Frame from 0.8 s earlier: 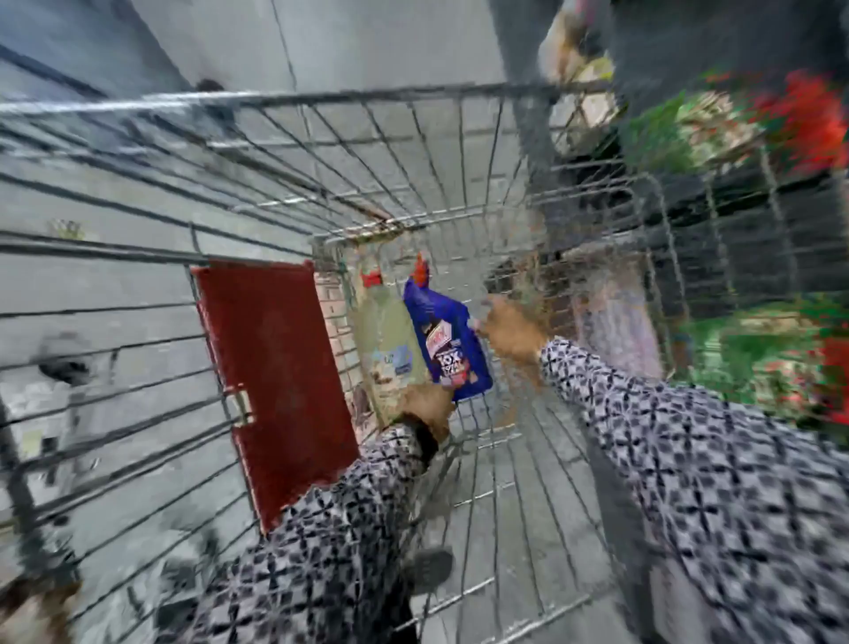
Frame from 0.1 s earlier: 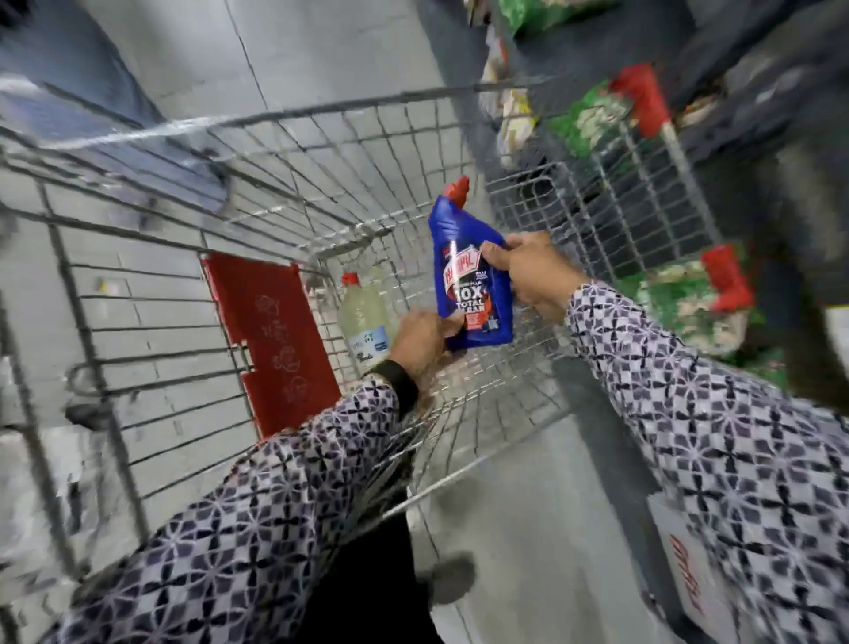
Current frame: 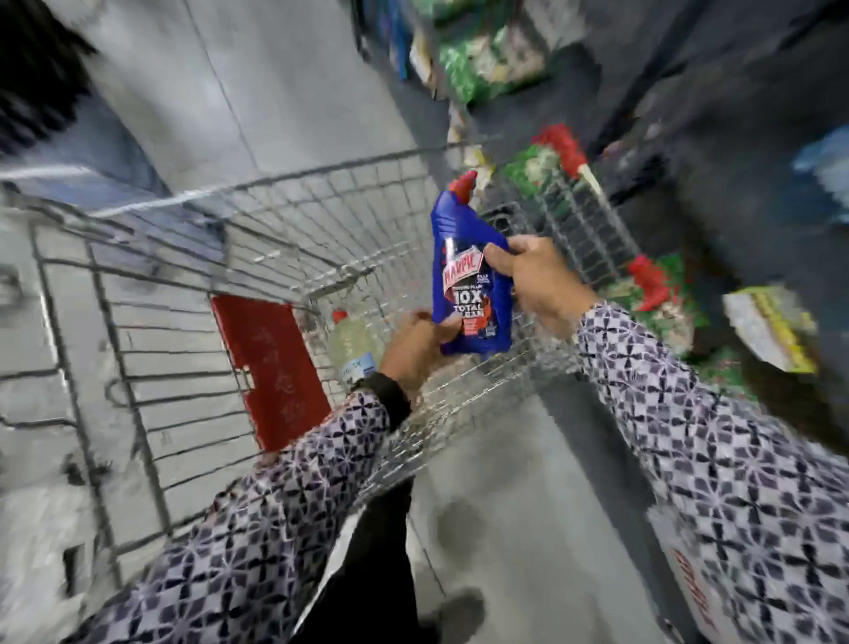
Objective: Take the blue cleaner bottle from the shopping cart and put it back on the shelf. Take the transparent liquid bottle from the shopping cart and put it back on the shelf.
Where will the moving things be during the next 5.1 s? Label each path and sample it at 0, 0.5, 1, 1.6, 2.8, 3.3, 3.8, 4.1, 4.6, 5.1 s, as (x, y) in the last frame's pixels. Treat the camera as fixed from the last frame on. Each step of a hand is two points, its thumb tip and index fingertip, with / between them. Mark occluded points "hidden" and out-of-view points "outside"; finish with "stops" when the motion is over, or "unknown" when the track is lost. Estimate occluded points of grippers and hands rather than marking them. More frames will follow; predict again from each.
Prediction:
transparent liquid bleach bottle: (352, 352) (352, 352) (352, 352) (352, 352) (352, 352) (352, 352) (358, 354) (381, 340) (824, 264) hidden

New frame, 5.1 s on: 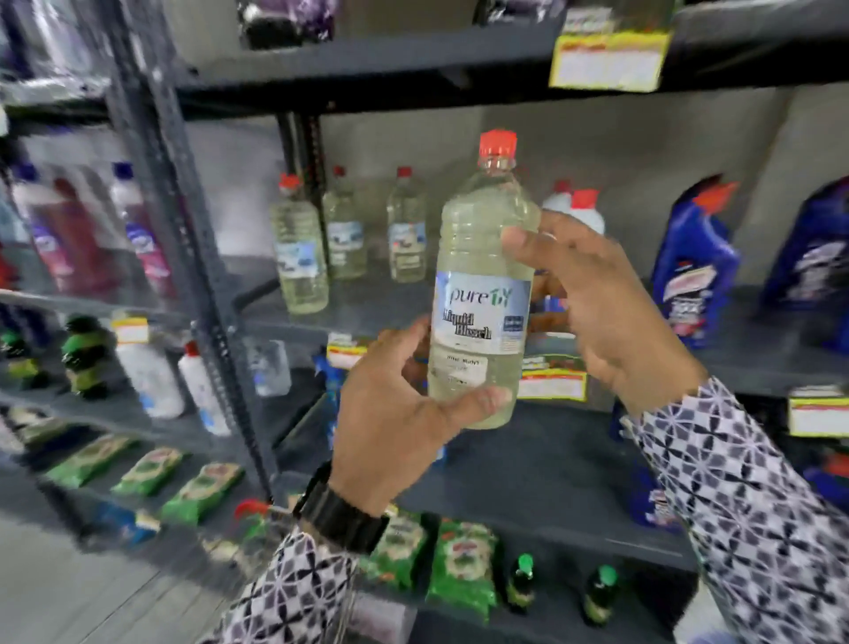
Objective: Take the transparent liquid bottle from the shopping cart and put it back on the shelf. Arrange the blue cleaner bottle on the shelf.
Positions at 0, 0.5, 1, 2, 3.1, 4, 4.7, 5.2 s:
blue Harpic cleaner bottle: (694, 272) (694, 272) (694, 272) (694, 272) (694, 272) (694, 272) (695, 277) (726, 283)
transparent liquid bleach bottle: (483, 289) (589, 231) (501, 244) (379, 259) (372, 256) stops
left hand: (503, 390)/(470, 337) (608, 364)/(559, 288) (533, 357)/(494, 285) (349, 306)/(350, 279) (362, 306)/(355, 280) (390, 292)/(398, 274) (686, 312)/(666, 291) (710, 328)/(683, 295)
right hand: (505, 237)/(495, 226) (627, 161)/(609, 139) (526, 185)/(515, 166) (382, 313)/(409, 266) (370, 307)/(389, 269) (443, 309)/(449, 273) (712, 324)/(720, 291) (752, 323)/(756, 295)

